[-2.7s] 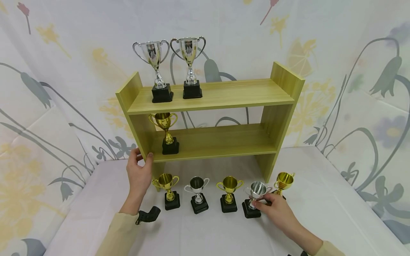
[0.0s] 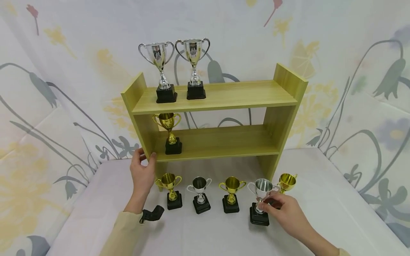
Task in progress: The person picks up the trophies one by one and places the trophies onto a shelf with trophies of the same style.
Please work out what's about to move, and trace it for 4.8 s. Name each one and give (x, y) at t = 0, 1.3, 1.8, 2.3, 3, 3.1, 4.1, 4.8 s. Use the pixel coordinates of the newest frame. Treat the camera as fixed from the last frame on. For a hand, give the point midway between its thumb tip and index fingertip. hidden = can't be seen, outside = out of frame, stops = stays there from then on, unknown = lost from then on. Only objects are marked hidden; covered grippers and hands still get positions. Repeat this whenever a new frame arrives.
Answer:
silver trophy with black base: (261, 201) (267, 191) (268, 188) (267, 186) (271, 174) (270, 174) (272, 171) (273, 168)
right hand: (260, 202) (265, 192) (266, 192) (266, 188) (268, 177) (268, 177) (270, 174) (270, 171)

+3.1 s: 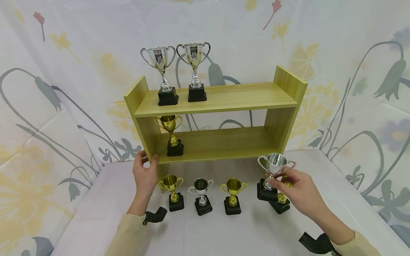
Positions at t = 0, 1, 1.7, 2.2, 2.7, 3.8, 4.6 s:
silver trophy with black base: (272, 176) (273, 172) (274, 169) (274, 167) (273, 162) (269, 148) (263, 137)
right hand: (269, 178) (271, 175) (272, 172) (272, 170) (271, 165) (268, 153) (262, 142)

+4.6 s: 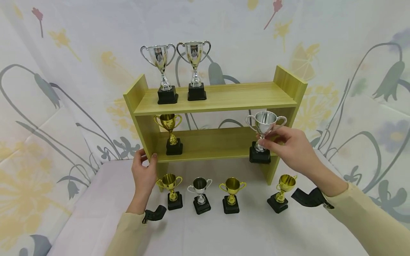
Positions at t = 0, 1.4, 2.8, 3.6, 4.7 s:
silver trophy with black base: (263, 137) (249, 115) (250, 96) (250, 70) (241, 69)
right hand: (261, 141) (248, 119) (248, 102) (247, 74) (238, 71)

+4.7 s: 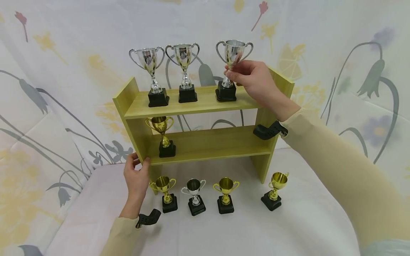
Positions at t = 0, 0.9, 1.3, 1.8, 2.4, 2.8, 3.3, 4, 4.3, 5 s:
silver trophy with black base: (230, 70) (220, 71) (216, 70) stops
right hand: (227, 72) (218, 73) (215, 73) (216, 75) (217, 76) (216, 75) (218, 76) (228, 78) (229, 82) (228, 107)

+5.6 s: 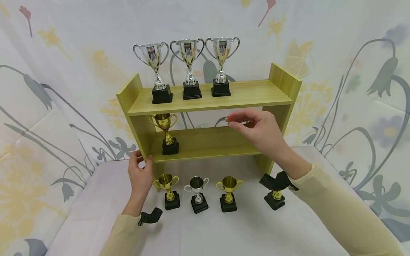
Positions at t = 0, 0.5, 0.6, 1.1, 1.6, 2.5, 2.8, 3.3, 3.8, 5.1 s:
silver trophy with black base: (198, 195) (198, 195) (198, 195) (198, 195) (198, 195) (198, 195) (198, 195) (198, 195) (198, 195) (194, 204)
right hand: (230, 123) (226, 135) (224, 138) (216, 158) (208, 175) (201, 204) (203, 204) (203, 201) (202, 197) (196, 207)

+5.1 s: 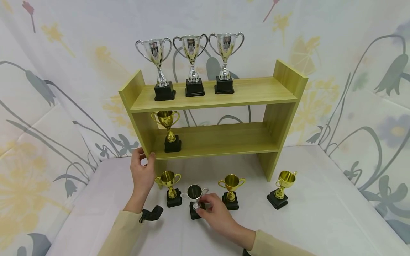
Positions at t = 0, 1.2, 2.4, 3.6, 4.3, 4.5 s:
silver trophy with black base: (195, 202) (195, 214) (195, 214) (195, 216) (197, 212) (198, 212)
right hand: (198, 205) (195, 213) (195, 217) (195, 218) (198, 215) (199, 215)

